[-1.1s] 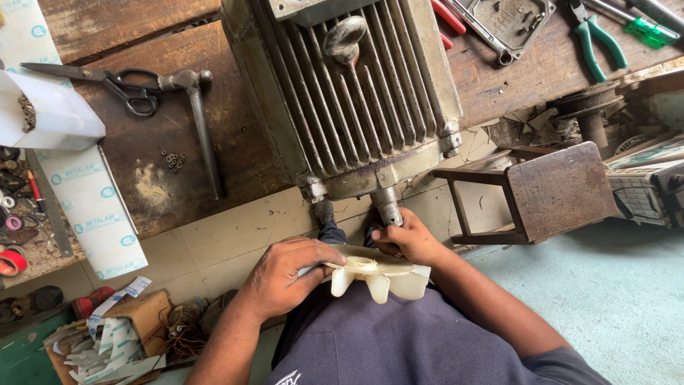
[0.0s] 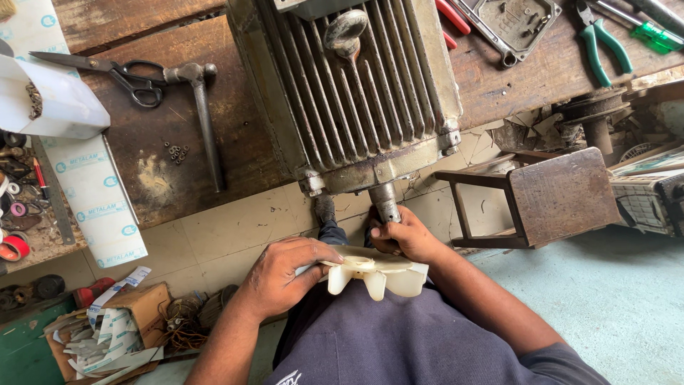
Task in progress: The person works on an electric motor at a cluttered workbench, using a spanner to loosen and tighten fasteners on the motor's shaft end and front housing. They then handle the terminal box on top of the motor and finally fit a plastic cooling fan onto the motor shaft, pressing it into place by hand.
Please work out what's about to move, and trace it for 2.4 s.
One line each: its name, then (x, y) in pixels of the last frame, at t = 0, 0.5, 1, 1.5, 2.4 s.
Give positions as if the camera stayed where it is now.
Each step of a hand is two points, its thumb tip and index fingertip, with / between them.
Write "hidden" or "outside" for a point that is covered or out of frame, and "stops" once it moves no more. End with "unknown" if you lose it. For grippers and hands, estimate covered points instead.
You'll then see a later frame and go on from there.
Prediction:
white plastic cooling fan: (373, 272) (399, 244) (403, 235) stops
left hand: (323, 272)/(338, 259) (363, 259)/(370, 248) (371, 255)/(377, 240) stops
right hand: (377, 234)/(385, 232) (453, 274)/(437, 213) (441, 236)/(439, 217) (437, 226)/(435, 211) (436, 229)/(436, 213)

